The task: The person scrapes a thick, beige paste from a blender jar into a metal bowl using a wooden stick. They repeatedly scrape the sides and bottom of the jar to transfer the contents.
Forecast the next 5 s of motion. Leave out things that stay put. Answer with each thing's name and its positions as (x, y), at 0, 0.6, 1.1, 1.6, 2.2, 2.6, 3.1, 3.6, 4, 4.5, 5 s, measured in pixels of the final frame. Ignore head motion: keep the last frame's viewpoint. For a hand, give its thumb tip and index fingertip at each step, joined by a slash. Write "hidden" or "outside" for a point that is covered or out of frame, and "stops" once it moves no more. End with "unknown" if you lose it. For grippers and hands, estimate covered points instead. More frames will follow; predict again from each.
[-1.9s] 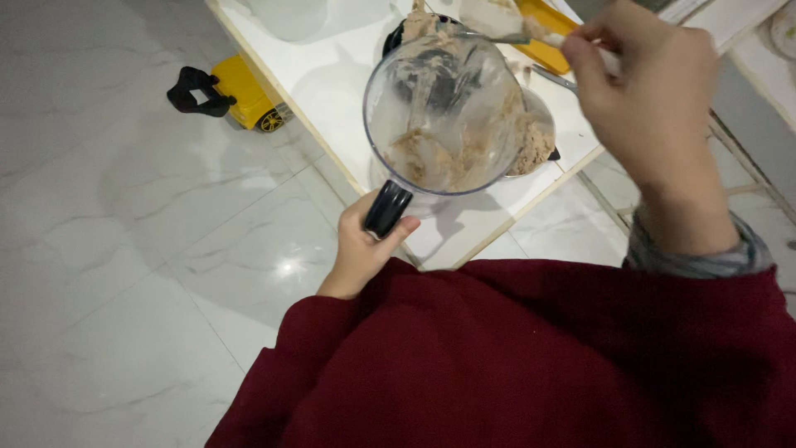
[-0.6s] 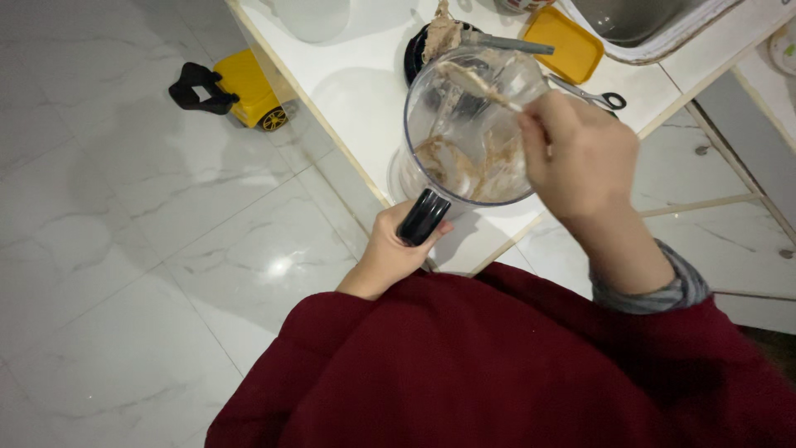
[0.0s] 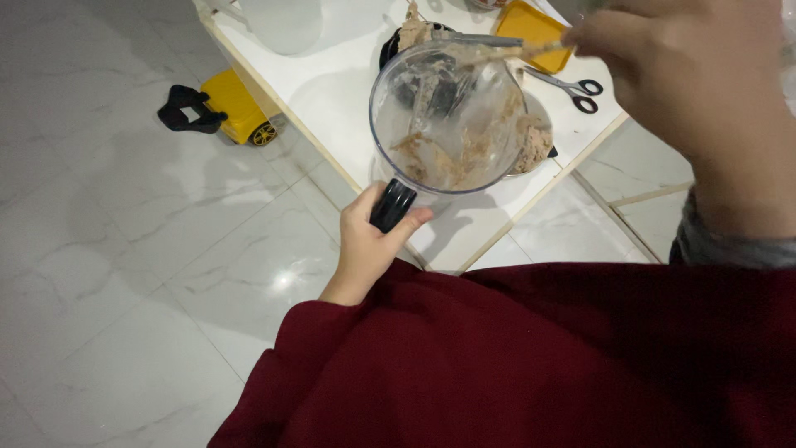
clear blender jar with black handle: (444, 124) (437, 123) (444, 125) (448, 121) (457, 125) (464, 140) (458, 146) (467, 148) stops
small pale spatula: (515, 52) (524, 102) (500, 149) (583, 187) (585, 155) (564, 159) (532, 180) (532, 192) (518, 159) (499, 151) (487, 136)
left hand: (424, 212)/(405, 208) (422, 194)/(390, 213) (428, 194)/(396, 213) (433, 195)/(403, 214) (434, 202)/(407, 214) (442, 217)/(409, 227) (432, 231)/(413, 232) (447, 231)/(431, 232) (453, 231)/(438, 234) (461, 230)/(441, 235) (447, 240)/(432, 235)
right hand: (596, 43)/(591, 46) (603, 85)/(576, 86) (570, 147)/(547, 148) (650, 208)/(649, 208) (637, 189)/(640, 183) (625, 183)/(616, 178) (588, 193)/(574, 194) (570, 215)/(562, 214) (558, 188)/(548, 186) (531, 185)/(528, 188) (506, 155)/(500, 148)

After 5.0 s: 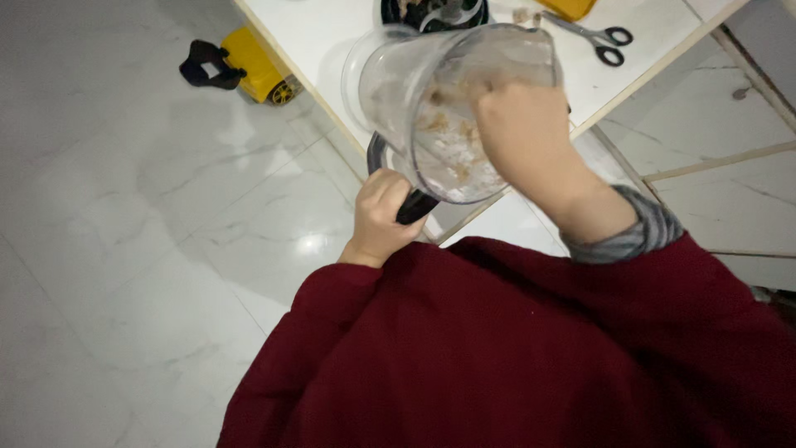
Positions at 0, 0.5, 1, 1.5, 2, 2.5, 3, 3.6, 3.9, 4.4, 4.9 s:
clear blender jar with black handle: (445, 106) (444, 105) (443, 93) (434, 85) (426, 93) (421, 96) (415, 99) (427, 99) (428, 103) (425, 102) (432, 99)
small pale spatula: (468, 90) (497, 114) (507, 155) (570, 161) (542, 117) (488, 108) (502, 119) (523, 136) (465, 126) (427, 119) (541, 144)
left hand: (425, 203)/(408, 198) (423, 200)/(408, 199) (423, 183)/(399, 193) (416, 178)/(391, 186) (428, 194)/(412, 191) (428, 197)/(411, 191) (417, 204)/(396, 196) (413, 199)/(396, 192) (426, 203)/(396, 200) (418, 202)/(395, 199) (426, 203)/(396, 200)
right hand: (489, 111)/(483, 103) (534, 123)/(537, 128) (557, 181)/(550, 181) (625, 186)/(622, 186) (583, 136)/(588, 162) (501, 144)/(510, 134) (444, 109)/(446, 108) (546, 137)/(577, 131) (498, 137)/(504, 138) (434, 121)/(437, 116) (577, 140)/(598, 128)

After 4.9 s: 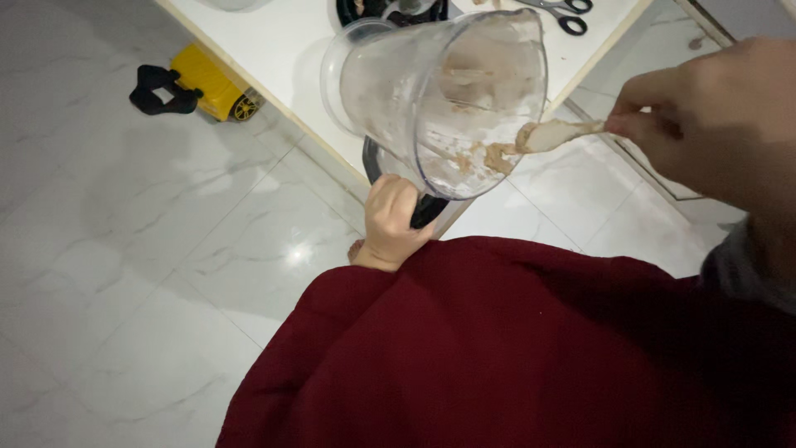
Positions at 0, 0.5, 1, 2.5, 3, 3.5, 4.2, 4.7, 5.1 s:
clear blender jar with black handle: (440, 97) (438, 95) (438, 90) (440, 97) (439, 94) (389, 73) (398, 70) stops
small pale spatula: (562, 132) (570, 133) (529, 127) (510, 172) (477, 183) (566, 58) (545, 123) (529, 79) (544, 104)
left hand: (443, 203)/(414, 203) (436, 198)/(413, 197) (435, 197)/(413, 199) (443, 197)/(419, 201) (439, 192)/(420, 197) (405, 163)/(380, 172) stops
right hand: (600, 124)/(620, 111) (617, 131)/(633, 121) (593, 136)/(602, 131) (550, 198)/(549, 190) (525, 201)/(520, 204) (593, 96)/(593, 92) (575, 165)/(579, 163) (558, 106)/(556, 110) (576, 129)/(575, 131)

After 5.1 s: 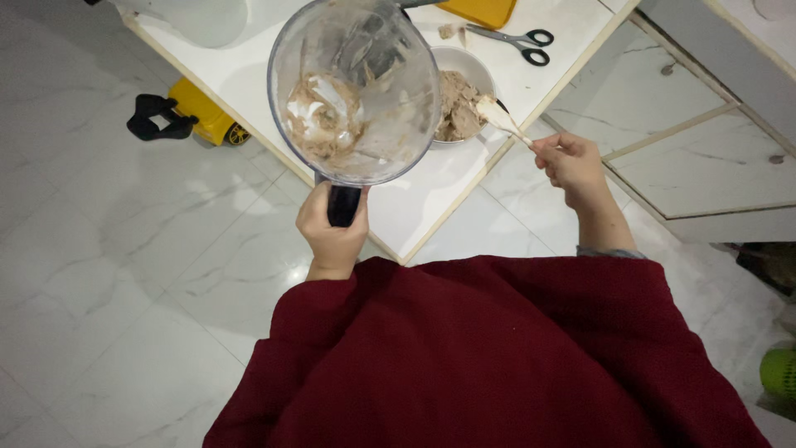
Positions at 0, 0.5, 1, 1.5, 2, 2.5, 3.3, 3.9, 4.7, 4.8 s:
clear blender jar with black handle: (348, 97) (384, 110) (384, 119) stops
small pale spatula: (506, 123) (571, 107) (456, 166) (395, 135) (427, 141) (390, 132) (445, 141) (443, 161) (441, 183) (414, 194)
left hand: (367, 184)/(344, 189) (383, 201)/(361, 206) (383, 220)/(365, 212) (386, 219)/(365, 214) (381, 209)/(357, 216) (380, 211)/(359, 214) (377, 207)/(356, 213) (385, 213)/(362, 211) stops
right hand: (537, 146)/(537, 149) (622, 133)/(622, 133) (484, 154)/(501, 156) (416, 149)/(417, 151) (456, 126)/(465, 116) (421, 147)/(419, 148) (468, 131)/(474, 122) (399, 129)/(400, 128) (478, 208)/(472, 206) (455, 224)/(451, 218)

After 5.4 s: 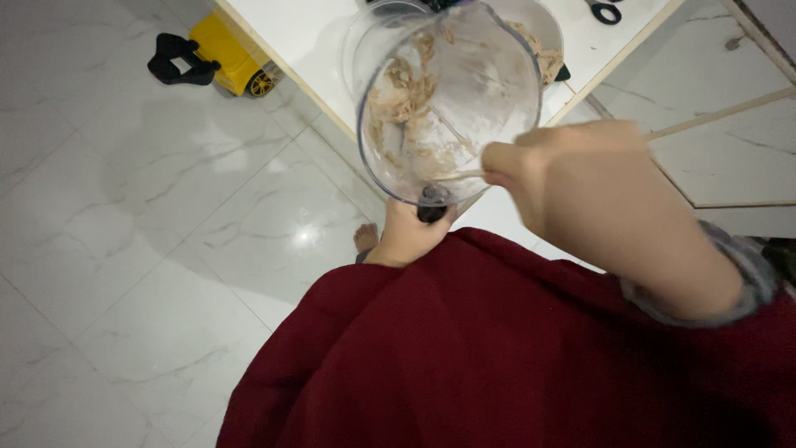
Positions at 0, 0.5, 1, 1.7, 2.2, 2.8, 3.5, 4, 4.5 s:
clear blender jar with black handle: (443, 100) (446, 101) (447, 104) (455, 108) (454, 105) (456, 102) (452, 105) (456, 107) (460, 102)
small pale spatula: (453, 177) (408, 112) (431, 178) (423, 116) (455, 163) (434, 116) (431, 111) (419, 117) (423, 96)
right hand: (494, 171)/(499, 168) (440, 133)/(439, 130) (466, 172)/(478, 166) (443, 114)/(442, 113) (503, 153)/(484, 155) (469, 117)/(471, 117) (471, 134)/(468, 128) (438, 134)/(442, 130) (455, 111)/(451, 106)

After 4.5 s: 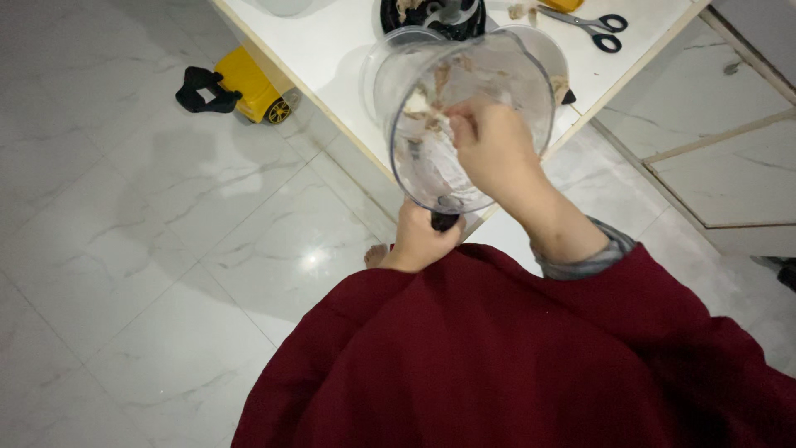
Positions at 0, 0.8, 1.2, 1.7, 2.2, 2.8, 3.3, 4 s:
clear blender jar with black handle: (463, 115) (446, 82) (458, 80) (473, 89) (471, 98) (475, 105) (478, 114) (473, 119)
small pale spatula: (428, 109) (628, 70) (599, 95) (661, 101) (590, 134) (532, 153) (463, 154) hidden
left hand: (461, 217)/(453, 203) (468, 182)/(456, 186) (477, 186)/(461, 195) (480, 192)/(468, 189) (484, 202)/(477, 193) (480, 211)/(475, 202) (478, 222)/(474, 196) (478, 218)/(470, 208)
right hand: (458, 122)/(454, 118) (679, 114)/(667, 93) (629, 127)/(624, 121) (703, 134)/(702, 126) (636, 155)/(634, 155) (580, 168)/(588, 170) (489, 158)/(488, 156) (463, 138)/(458, 135)

